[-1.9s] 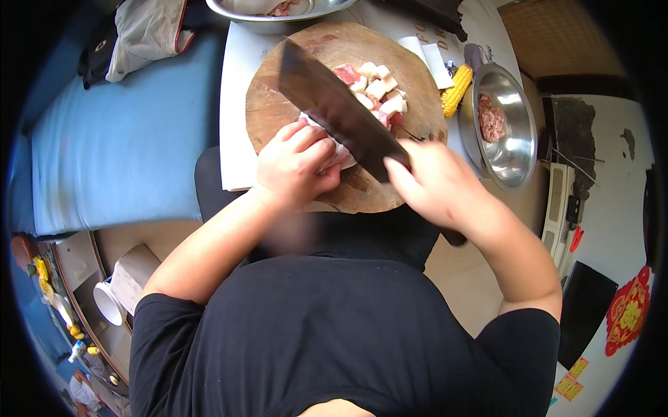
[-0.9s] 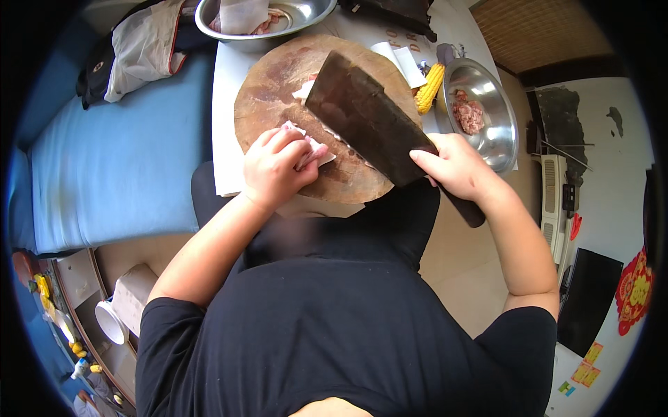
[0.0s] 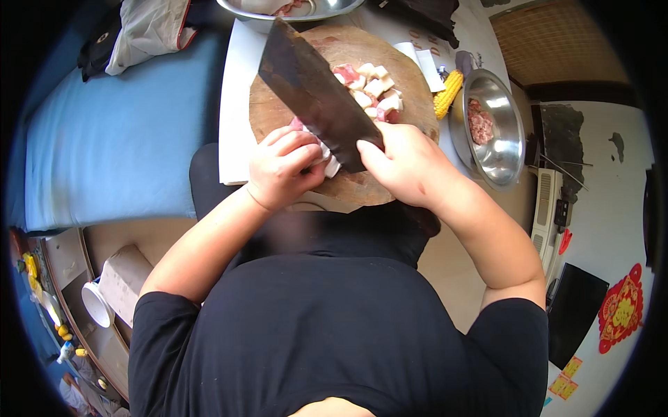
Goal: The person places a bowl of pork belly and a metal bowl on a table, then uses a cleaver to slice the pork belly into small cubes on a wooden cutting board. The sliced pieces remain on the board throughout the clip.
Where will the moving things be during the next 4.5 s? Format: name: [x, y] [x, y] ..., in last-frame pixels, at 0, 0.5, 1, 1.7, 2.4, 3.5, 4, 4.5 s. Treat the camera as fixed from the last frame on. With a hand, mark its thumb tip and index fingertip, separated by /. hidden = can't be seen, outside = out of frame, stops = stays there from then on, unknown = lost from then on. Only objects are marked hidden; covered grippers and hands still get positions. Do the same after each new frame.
cleaver: [318, 96] [315, 98] [326, 110] [367, 116] [309, 96] [358, 145] [315, 113] [289, 108]
cut pork belly pieces: [318, 151] [318, 152] [319, 152] [321, 149] [319, 152] [314, 156] [317, 161] [320, 165]
left hand: [316, 156]/[318, 153] [315, 157]/[319, 153] [315, 157]/[318, 155] [312, 157]/[316, 152] [314, 158]/[317, 154] [310, 161]/[310, 159] stops
right hand: [366, 147]/[371, 145] [363, 146]/[372, 151] [370, 160]/[378, 160] [414, 148]/[419, 157] [353, 135]/[360, 126] [411, 208]/[416, 209] [368, 169]/[373, 162] [343, 160]/[353, 157]

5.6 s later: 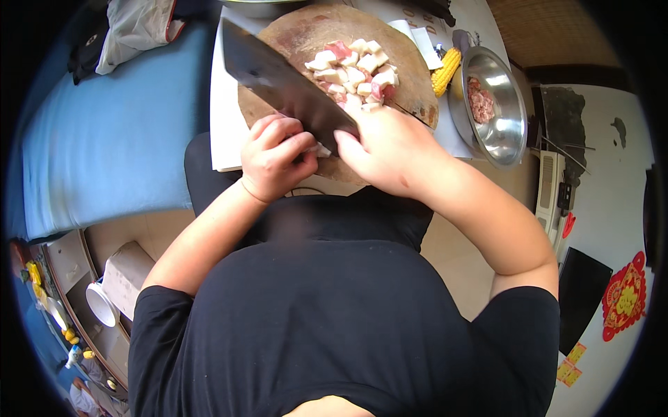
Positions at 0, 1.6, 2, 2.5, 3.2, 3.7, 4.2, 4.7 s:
cleaver: [290, 89] [429, 80] [446, 90] [441, 92] [434, 92] [432, 90] [432, 89] [426, 85]
cut pork belly pieces: [317, 148] [308, 142] [358, 90] [355, 91] [355, 91] [355, 91] [355, 91] [373, 94]
large metal bowl: [266, 4] [266, 4] [266, 4] [266, 4] outside outside stops
left hand: [304, 148]/[310, 141] [297, 143]/[301, 121] [327, 93]/[327, 69] [329, 57]/[326, 46] [266, 24]/[253, 19] [248, 0]/outside outside [353, 88]/[366, 62]
right hand: [345, 137]/[355, 135] [447, 121]/[439, 124] [452, 137]/[444, 144] [443, 137]/[441, 144] [441, 142]/[439, 140] [440, 143]/[441, 141] [440, 142]/[440, 142] [434, 134]/[438, 137]

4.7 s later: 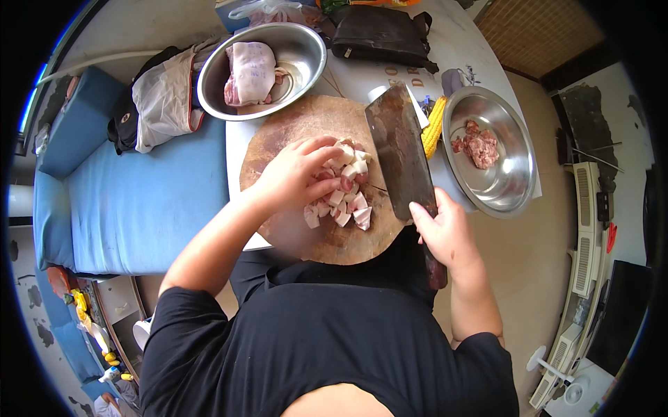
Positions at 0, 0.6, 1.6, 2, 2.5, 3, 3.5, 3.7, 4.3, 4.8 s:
cleaver: [401, 156] [362, 139] [360, 132] [354, 126] [319, 162] [315, 142] [311, 164] [313, 133] [316, 151] [341, 121]
cut pork belly pieces: [340, 186] [305, 207] stops
left hand: [331, 178]/[339, 150] [271, 179]/[264, 159] [273, 178]/[265, 160] [266, 175]/[249, 158] [259, 172]/[246, 159] stops
right hand: [412, 206]/[422, 206] [401, 188]/[411, 177] [404, 179]/[410, 168] [395, 193]/[401, 184] [362, 199]/[375, 189] [362, 195]/[369, 182] [353, 195]/[362, 184] [364, 187]/[374, 180] [359, 185]/[374, 177] [377, 181]/[389, 175]

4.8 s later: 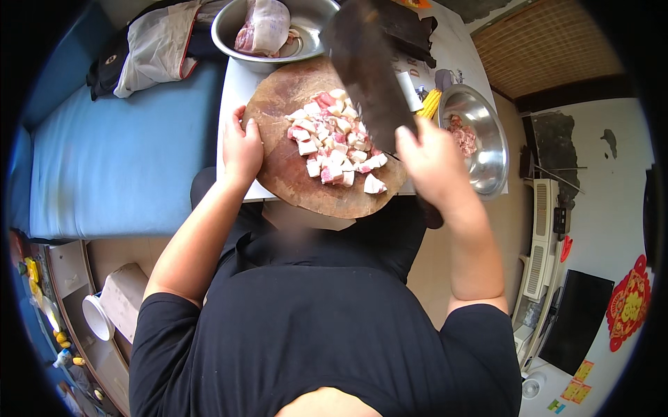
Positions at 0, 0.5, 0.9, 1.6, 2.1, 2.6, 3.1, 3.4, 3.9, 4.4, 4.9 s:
cleaver: [368, 78] [351, 101] [352, 90] [343, 83] [337, 105] [348, 87] [331, 117] [342, 109] [346, 111] [353, 93] [344, 112]
right hand: [394, 135]/[399, 136] [388, 135]/[393, 135] [393, 136]/[394, 133] [387, 128]/[388, 132] [378, 139]/[384, 137] [393, 139]/[390, 131] [372, 153]/[380, 149] [376, 153]/[379, 148] [382, 145]/[395, 146] [387, 143]/[391, 142] [380, 145]/[385, 145]

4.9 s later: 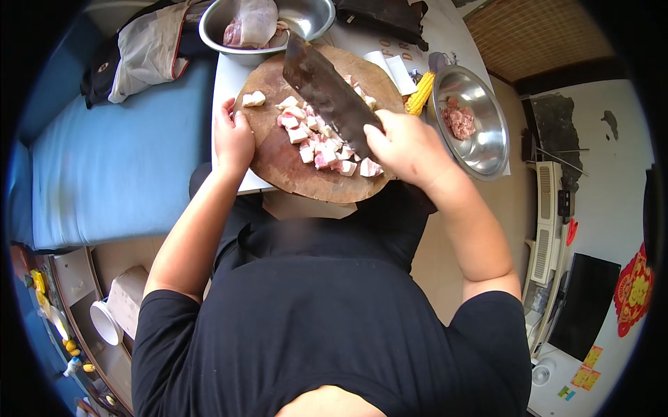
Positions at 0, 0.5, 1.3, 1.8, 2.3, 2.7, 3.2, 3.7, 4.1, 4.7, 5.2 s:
cleaver: [331, 96] [341, 76] [320, 96] [327, 88] [334, 74] [324, 106] [328, 92] [341, 76] [343, 95] [361, 66] [343, 91]
right hand: [370, 126]/[376, 126] [384, 121]/[384, 123] [361, 129]/[370, 125] [375, 122]/[380, 122] [375, 125]/[379, 119] [368, 136]/[370, 128] [375, 127]/[378, 128] [378, 124]/[384, 129] [381, 122]/[390, 126] [397, 107]/[401, 115] [379, 118]/[388, 118]

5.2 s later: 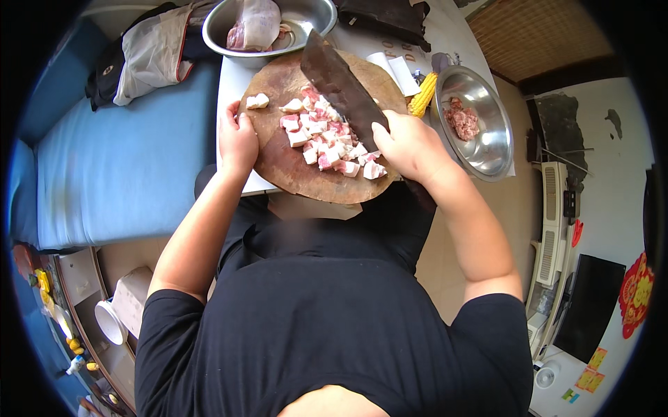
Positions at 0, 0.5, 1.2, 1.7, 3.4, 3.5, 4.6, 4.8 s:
cleaver: [342, 92] [330, 77] [340, 89] [398, 76] [359, 90] [366, 81] [408, 54] [388, 65]
left hand: [243, 115]/[239, 103] [238, 116]/[236, 105] [251, 115]/[243, 99] [295, 112]/[287, 91] [371, 157]/[384, 175] [379, 158]/[388, 175] [292, 121]/[313, 119] [251, 104]/[237, 94]
right hand: [379, 118]/[388, 118] [378, 111]/[384, 114] [371, 120]/[381, 122] [415, 123]/[411, 131] [383, 152]/[360, 174] [392, 154]/[364, 173] [414, 181]/[389, 169] [413, 152]/[408, 155]

